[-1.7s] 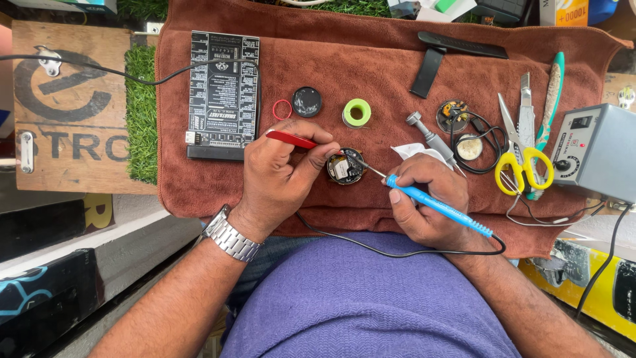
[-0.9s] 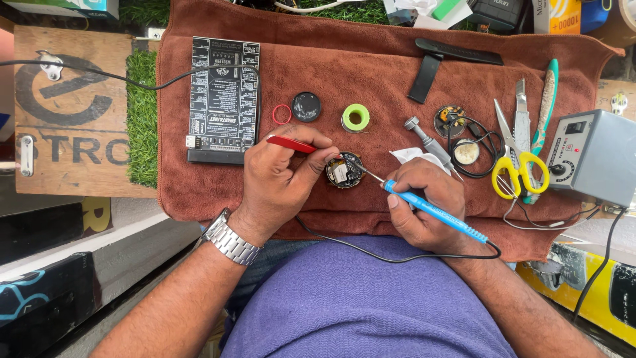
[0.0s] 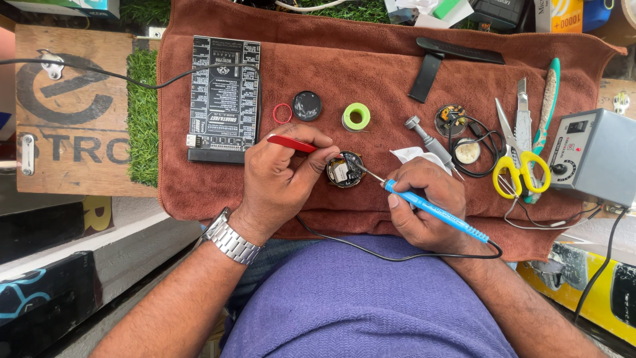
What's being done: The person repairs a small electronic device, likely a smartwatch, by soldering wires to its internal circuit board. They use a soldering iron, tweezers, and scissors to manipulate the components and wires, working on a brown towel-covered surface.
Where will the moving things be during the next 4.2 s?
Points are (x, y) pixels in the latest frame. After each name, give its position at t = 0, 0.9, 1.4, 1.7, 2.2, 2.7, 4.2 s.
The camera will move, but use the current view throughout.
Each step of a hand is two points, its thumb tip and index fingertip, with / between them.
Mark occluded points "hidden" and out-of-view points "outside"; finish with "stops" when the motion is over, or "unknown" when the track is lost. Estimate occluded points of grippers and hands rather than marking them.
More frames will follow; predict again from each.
blue soldering iron: (418, 202) (419, 202) (419, 202) (421, 203) (419, 202) (417, 201) (480, 199)
left hand: (337, 153)/(325, 145) (336, 154)/(326, 145) (337, 153)/(327, 145) (336, 153)/(326, 145) (336, 152)/(326, 144) (336, 152)/(326, 144) (317, 166)/(303, 121)
right hand: (390, 196)/(399, 186) (390, 194)/(400, 186) (391, 195)/(399, 186) (391, 193)/(402, 186) (390, 195)/(400, 185) (390, 194)/(401, 184) (455, 189)/(481, 184)

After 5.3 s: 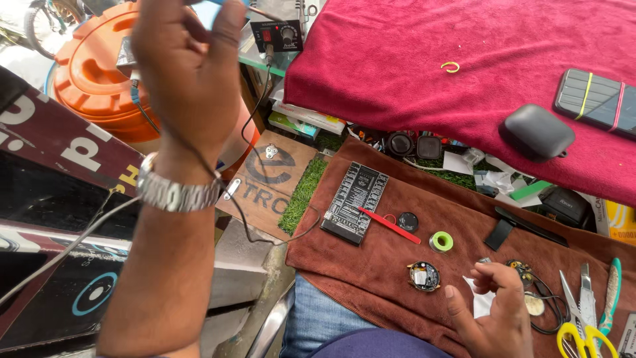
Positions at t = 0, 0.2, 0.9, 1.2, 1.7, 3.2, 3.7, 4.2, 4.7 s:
blue soldering iron: (221, 4) outside hidden hidden hidden hidden hidden hidden hidden
red tweezers: (388, 225) (388, 225) (388, 225) (383, 203) (454, 235) outside outside outside outside
opened round smartwatch body: (424, 276) (424, 276) (424, 276) (424, 276) (424, 276) outside outside outside outside
left hand: (236, 1)/outside outside/(273, 1) unknown
right hand: (450, 291)/(483, 266) (449, 293)/(480, 268) (423, 261)/(428, 244) (389, 225)/(392, 210) (442, 254)/(455, 238) outside outside outside outside

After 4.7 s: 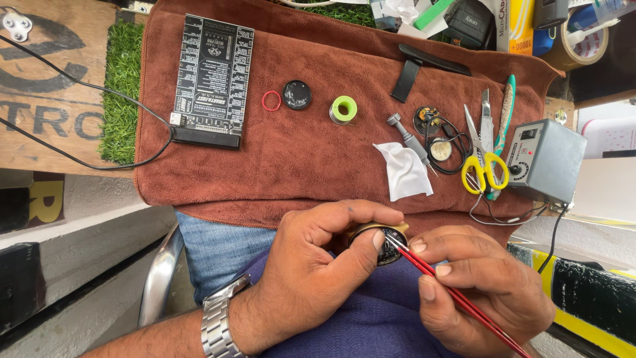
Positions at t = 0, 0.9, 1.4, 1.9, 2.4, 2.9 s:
red tweezers: (455, 294) (452, 296) (502, 285) (482, 242) (387, 164) (383, 137)
opened round smartwatch body: (381, 245) (377, 238) (358, 219) (358, 207) (355, 196) (368, 188)
left hand: (382, 240)/(397, 219) (376, 237)/(393, 215) (356, 210)/(370, 195) (353, 202)/(366, 184) (347, 196)/(359, 171) (359, 213)/(364, 155)
right hand: (425, 275)/(451, 264) (413, 265)/(434, 259) (489, 278)/(491, 250) (434, 223)/(468, 193) (402, 167)/(386, 130) (395, 215)/(412, 191)

